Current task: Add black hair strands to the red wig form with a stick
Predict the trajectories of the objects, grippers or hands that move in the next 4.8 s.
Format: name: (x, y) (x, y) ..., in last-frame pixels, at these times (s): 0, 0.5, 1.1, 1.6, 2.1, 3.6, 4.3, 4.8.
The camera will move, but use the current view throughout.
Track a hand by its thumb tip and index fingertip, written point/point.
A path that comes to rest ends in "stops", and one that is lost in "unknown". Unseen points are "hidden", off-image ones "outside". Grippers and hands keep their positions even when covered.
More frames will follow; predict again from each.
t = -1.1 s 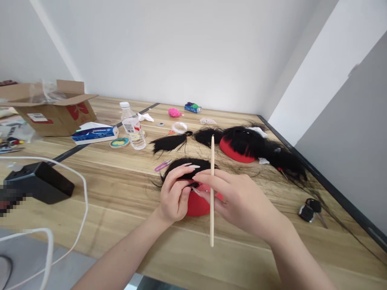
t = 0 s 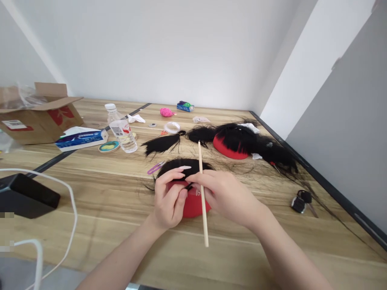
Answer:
wooden stick: (203, 194) (215, 174) (215, 169) (208, 174) (222, 182) (225, 208) (221, 193) (194, 168)
red wig form with black hair and pinned strip: (186, 189) (186, 189) (186, 189) (184, 189) (185, 200) (184, 197) (184, 192) (186, 190)
thin strand of black hair: (188, 187) (200, 191) hidden hidden hidden hidden hidden hidden
left hand: (181, 192)/(188, 188) (193, 223)/(199, 224) (134, 156)/(141, 163) (159, 160)/(163, 168) (154, 160)/(158, 168) (150, 177)/(162, 185) (184, 193)/(197, 191) (176, 184)/(189, 180)
right hand: (202, 185)/(187, 185) (216, 171)/(203, 173) (201, 171)/(202, 161) (196, 174)/(198, 164) (213, 172)/(209, 175) (217, 196)/(208, 191) (212, 181)/(206, 176) (190, 164)/(191, 166)

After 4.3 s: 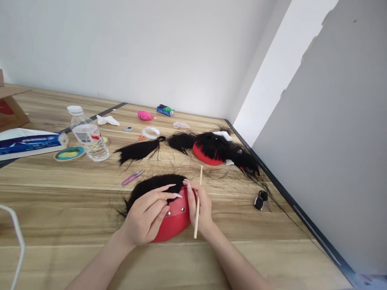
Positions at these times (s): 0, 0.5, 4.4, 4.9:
wooden stick: (198, 202) (174, 179) (182, 162) (240, 161)
thin strand of black hair: hidden hidden (157, 145) (143, 137)
left hand: (164, 207)/(176, 204) (155, 198)/(168, 194) (177, 155)/(171, 156) (155, 142)/(154, 147)
right hand: (191, 191)/(185, 186) (170, 175)/(170, 177) (174, 159)/(175, 161) (218, 147)/(216, 148)

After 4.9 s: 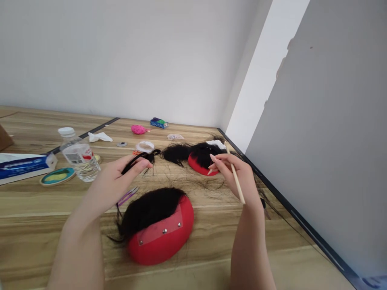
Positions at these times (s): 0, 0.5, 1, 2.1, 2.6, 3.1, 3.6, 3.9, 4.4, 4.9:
wooden stick: (235, 173) (201, 182) (199, 182) (202, 187) (210, 189) (206, 193) (209, 192) (216, 189) (210, 191) (219, 187)
thin strand of black hair: (139, 156) (170, 161) (179, 169) (182, 170) (187, 170) (186, 173) (187, 171) (191, 166) (188, 169) (190, 163)
left hand: (151, 161)/(150, 165) (174, 167)/(166, 185) (180, 175)/(175, 190) (172, 163)/(172, 167) (179, 167)/(181, 170) (181, 174)/(182, 162) (178, 170)/(182, 170) (170, 169)/(172, 171) (175, 172)/(176, 168) (163, 168)/(163, 170)
right hand: (213, 161)/(211, 162) (184, 178)/(183, 151) (184, 174)/(180, 161) (189, 172)/(182, 174) (195, 172)/(188, 174) (192, 175)/(185, 176) (195, 174)/(187, 176) (200, 170)/(195, 171) (196, 174)/(190, 175) (203, 168)/(198, 168)

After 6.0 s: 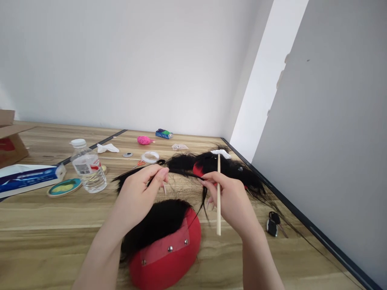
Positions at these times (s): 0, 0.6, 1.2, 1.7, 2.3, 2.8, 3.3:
wooden stick: (219, 195) (206, 199) (212, 195) (214, 194) (212, 188) (219, 191) (209, 210)
thin strand of black hair: (189, 176) (190, 184) (173, 168) (161, 166) (166, 171) (190, 176) (190, 192)
left hand: (167, 170)/(164, 185) (184, 181)/(181, 196) (145, 159)/(148, 173) (117, 156)/(125, 162) (158, 165)/(160, 176) (171, 171)/(172, 184) (185, 191)/(191, 196)
right hand: (205, 182)/(201, 184) (191, 192)/(187, 177) (203, 183)/(196, 187) (206, 185)/(200, 188) (196, 188)/(196, 172) (207, 184)/(201, 185) (189, 210)/(184, 184)

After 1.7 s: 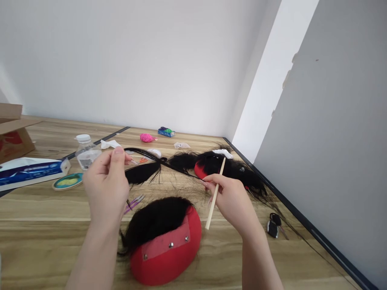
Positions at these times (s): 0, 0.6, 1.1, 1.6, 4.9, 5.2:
wooden stick: (216, 193) (214, 187) (221, 190) (211, 208) (219, 231) (232, 224)
thin strand of black hair: (164, 163) (169, 169) (192, 174) (193, 189) (175, 272) (195, 192)
left hand: (121, 152)/(128, 158) (161, 162)/(162, 173) (174, 168)/(174, 182) (187, 189)/(193, 194) outside/(179, 253) (201, 201)/(201, 190)
right hand: (208, 184)/(201, 186) (198, 186)/(199, 171) (209, 183)/(203, 184) (191, 207)/(187, 182) (187, 211)/(182, 217) (199, 197)/(194, 204)

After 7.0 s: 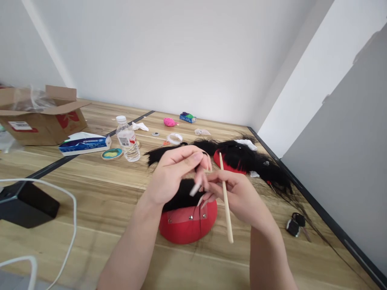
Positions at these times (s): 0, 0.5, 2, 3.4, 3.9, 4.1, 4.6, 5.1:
wooden stick: (226, 198) (243, 182) (232, 175) (249, 170) (258, 171) (264, 173) (314, 183) (267, 181)
thin strand of black hair: (206, 155) (188, 147) (210, 161) (226, 164) (229, 163) (232, 165) (277, 161) (240, 169)
left hand: (205, 155)/(206, 169) (188, 148)/(192, 156) (206, 163)/(204, 175) (244, 258)/(236, 246) (251, 257)/(247, 261) (248, 234)/(244, 240) (187, 156)/(184, 168) (161, 169)/(159, 163)
right hand: (203, 184)/(202, 188) (224, 176)/(225, 168) (218, 168)/(211, 162) (239, 162)/(234, 159) (246, 161)/(240, 158) (252, 162)/(245, 159) (292, 164)/(287, 158) (255, 169)/(248, 165)

